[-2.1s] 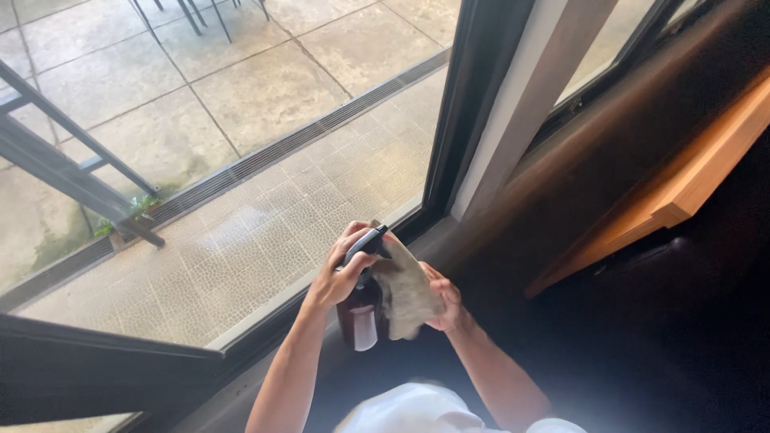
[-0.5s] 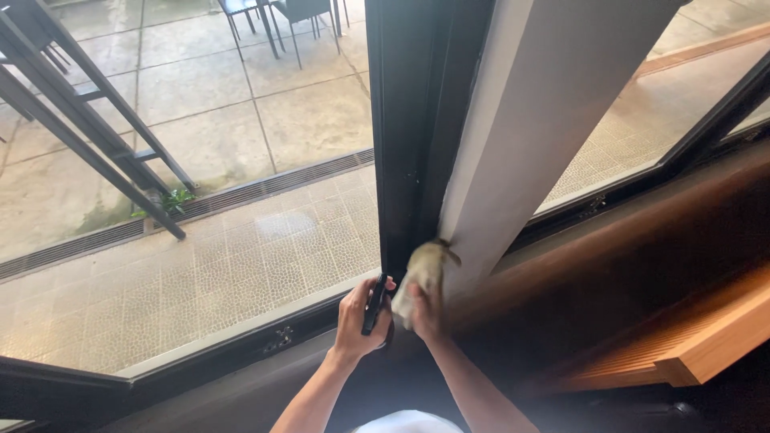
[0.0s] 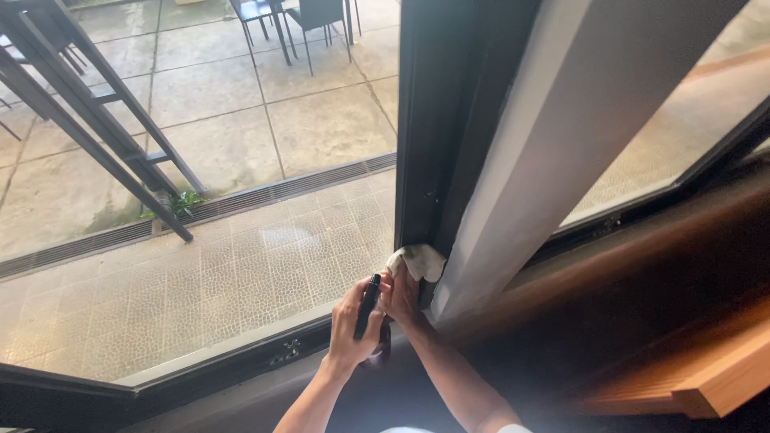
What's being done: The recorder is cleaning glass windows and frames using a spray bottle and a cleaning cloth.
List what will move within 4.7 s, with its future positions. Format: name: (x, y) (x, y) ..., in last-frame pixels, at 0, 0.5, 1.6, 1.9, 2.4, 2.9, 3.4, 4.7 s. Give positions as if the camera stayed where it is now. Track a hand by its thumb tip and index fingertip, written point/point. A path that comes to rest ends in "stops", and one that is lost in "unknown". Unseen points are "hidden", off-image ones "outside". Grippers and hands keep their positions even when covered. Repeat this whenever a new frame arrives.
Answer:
dark brown spray bottle with black nozzle: (374, 322) (363, 317) (360, 292) (365, 286) (365, 292) (362, 297) (362, 306) (355, 310)
beige cleaning cloth: (416, 262) (422, 222) (449, 131) (440, 196) (463, 93) (422, 243) (455, 133) (432, 220)
left hand: (375, 308)/(380, 277) (368, 299)/(372, 273) (370, 286)/(374, 266) (373, 282)/(378, 258) (372, 281)/(378, 261) (369, 286)/(375, 264) (370, 286)/(379, 259) (362, 289)/(368, 251)
right hand: (383, 276)/(398, 255) (385, 235)/(403, 213) (408, 157)/(420, 129) (407, 205)/(419, 185) (413, 118)/(440, 80) (393, 250)/(403, 235) (397, 159)/(421, 124) (397, 228)/(404, 215)

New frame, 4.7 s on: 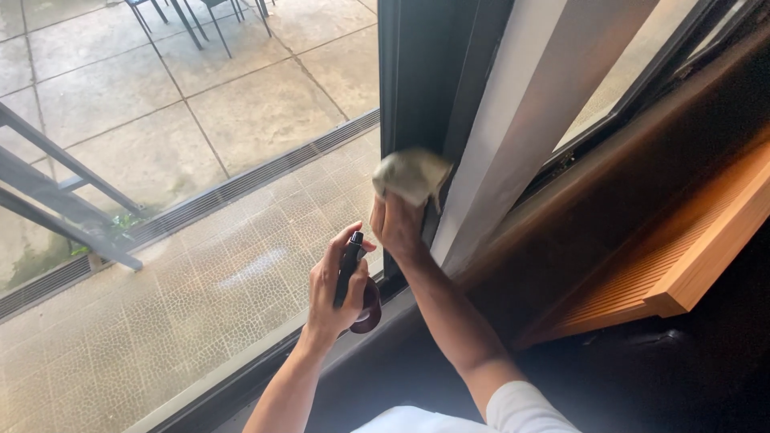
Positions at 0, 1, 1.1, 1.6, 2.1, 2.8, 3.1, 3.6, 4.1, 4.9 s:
dark brown spray bottle with black nozzle: (359, 289) (363, 295) (362, 296) (358, 295) (366, 304) (363, 311) (360, 316) (357, 322) (351, 320) (339, 327)
beige cleaning cloth: (411, 176) (446, 111) (442, 110) (420, 226) (420, 258) (424, 262) (415, 273) (426, 234) (366, 155) (325, 217)
left hand: (360, 266)/(355, 225) (363, 277)/(362, 236) (361, 278)/(360, 236) (358, 280)/(356, 240) (366, 290)/(367, 248) (367, 293)/(366, 257) (363, 294)/(364, 258) (358, 300)/(358, 259) (351, 296)/(347, 259) (339, 308)/(333, 269)
right hand: (377, 194)/(381, 178) (397, 152)/(416, 120) (391, 151)/(409, 119) (381, 241)/(398, 214) (392, 265)/(399, 255) (411, 265)/(425, 253) (406, 272)/(413, 267) (399, 248)/(408, 229) (343, 207)/(337, 191) (309, 252)/(308, 243)

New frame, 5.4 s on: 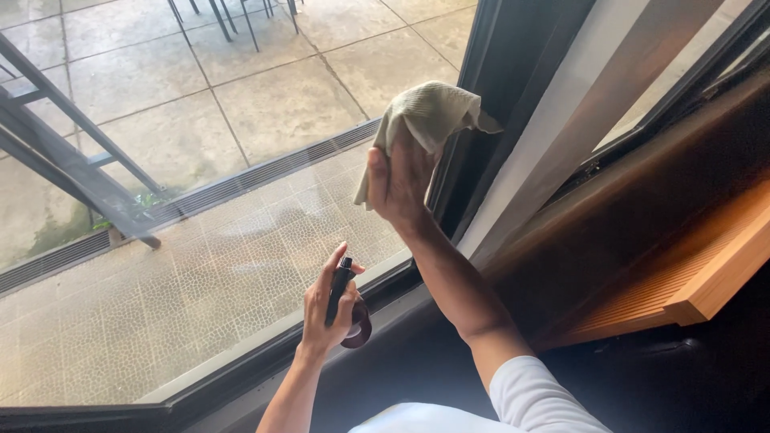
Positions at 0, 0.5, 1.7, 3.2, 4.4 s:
dark brown spray bottle with black nozzle: (349, 307) (323, 320) (323, 326) (307, 359) (268, 402)
beige cleaning cloth: (426, 118) (369, 194) (394, 218) (356, 185) (380, 290)
left hand: (349, 291)/(341, 244) (327, 306)/(314, 252) (327, 312)/(315, 264) (310, 345)/(296, 297) (267, 394)/(249, 349)
right hand: (373, 160)/(390, 121) (335, 218)/(340, 207) (362, 234)/(377, 213) (317, 217)/(327, 183) (363, 292)/(380, 282)

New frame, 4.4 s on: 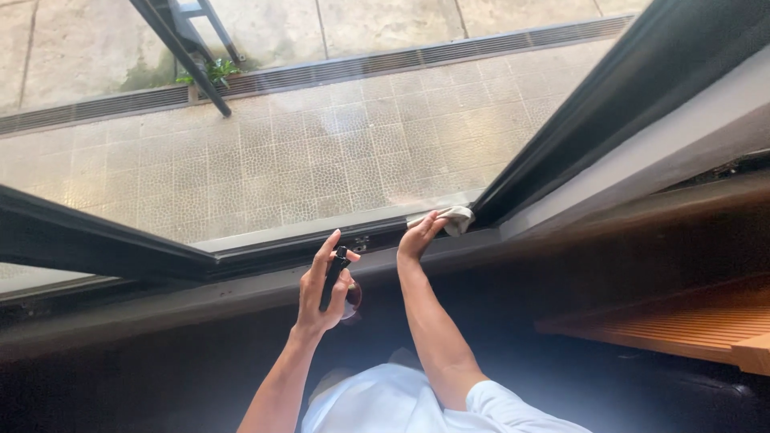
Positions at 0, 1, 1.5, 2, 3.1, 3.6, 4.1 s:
dark brown spray bottle with black nozzle: (342, 286) (305, 292) (333, 288) (373, 276) (532, 269) (694, 316) outside
beige cleaning cloth: (449, 219) (423, 217) (488, 165) (457, 162) (531, 178) (669, 272) outside
left hand: (341, 278)/(335, 232) (307, 281)/(303, 234) (334, 275)/(331, 228) (377, 260)/(374, 212) (537, 256)/(557, 202) (715, 295)/(717, 266) outside
right hand: (433, 215)/(449, 212) (403, 218)/(422, 210) (436, 177)/(475, 158) (421, 178)/(422, 170) (493, 203)/(514, 176) (703, 274)/(672, 245) outside

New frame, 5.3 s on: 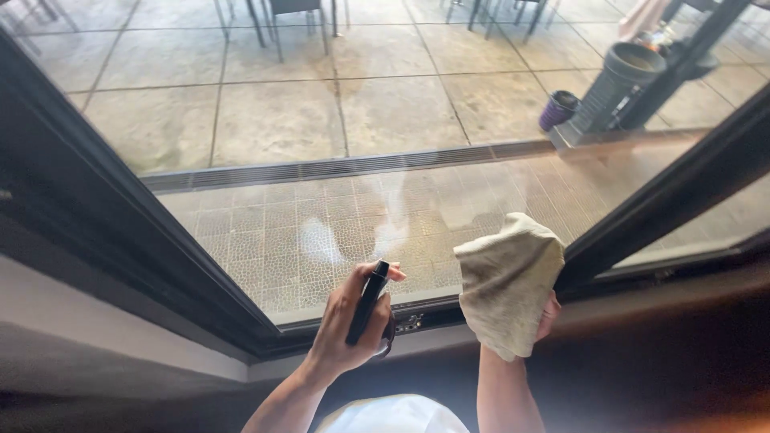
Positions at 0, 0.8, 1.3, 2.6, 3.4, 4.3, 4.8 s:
dark brown spray bottle with black nozzle: (372, 313) (459, 301) (530, 285) (384, 345) (397, 346) (376, 339) (369, 346)
beige cleaning cloth: (508, 283) (551, 258) (609, 249) (489, 304) (526, 250) (527, 217) (385, 272)
left hand: (381, 306)/(390, 275) (469, 285)/(465, 271) (531, 270)/(528, 260) (388, 335)/(388, 316) (403, 340)/(403, 302) (380, 337)/(364, 284) (374, 343)/(349, 291)
right hand: (552, 289)/(535, 250) (583, 274)/(567, 250) (641, 261)/(623, 230) (514, 306)/(502, 283) (485, 268)/(503, 252) (491, 236)/(514, 211) (370, 291)/(371, 284)

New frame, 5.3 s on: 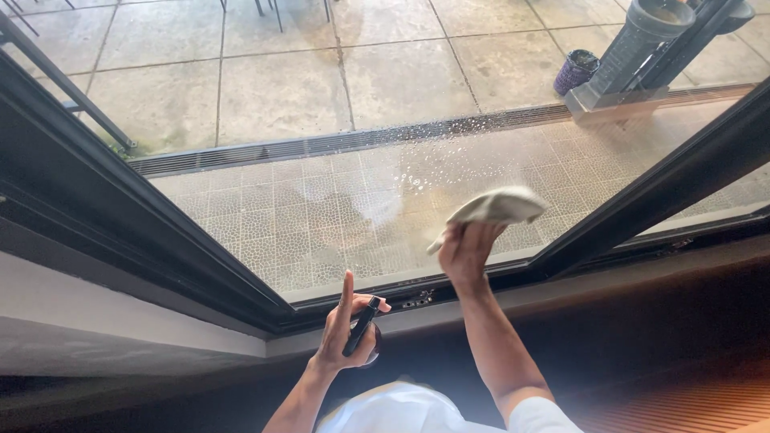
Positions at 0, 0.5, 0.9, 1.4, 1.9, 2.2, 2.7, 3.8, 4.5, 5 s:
dark brown spray bottle with black nozzle: (363, 332) (358, 334) (352, 331) (346, 320) (351, 321) (361, 323) (379, 319) (372, 325) (414, 295) (398, 276)
beige cleaning cloth: (497, 208) (385, 189) (438, 225) (474, 98) (343, 143) (514, 71) (596, 164) (486, 119) (451, 122) outside
left hand: (368, 328)/(347, 274) (365, 328)/(339, 276) (359, 323)/(331, 272) (351, 313)/(317, 260) (359, 315)/(322, 259) (368, 317)/(335, 262) (382, 313)/(352, 254) (372, 311)/(324, 259) (414, 289)/(376, 230) (402, 278)/(363, 229)
right hand: (452, 225)/(465, 218) (361, 217)/(362, 211) (418, 232)/(412, 231) (409, 149)/(419, 110) (335, 186)/(332, 172) (463, 123)/(458, 89) (542, 182)/(588, 153) (437, 165)/(439, 138) (449, 166)/(442, 147) (516, 62)/(536, 16)

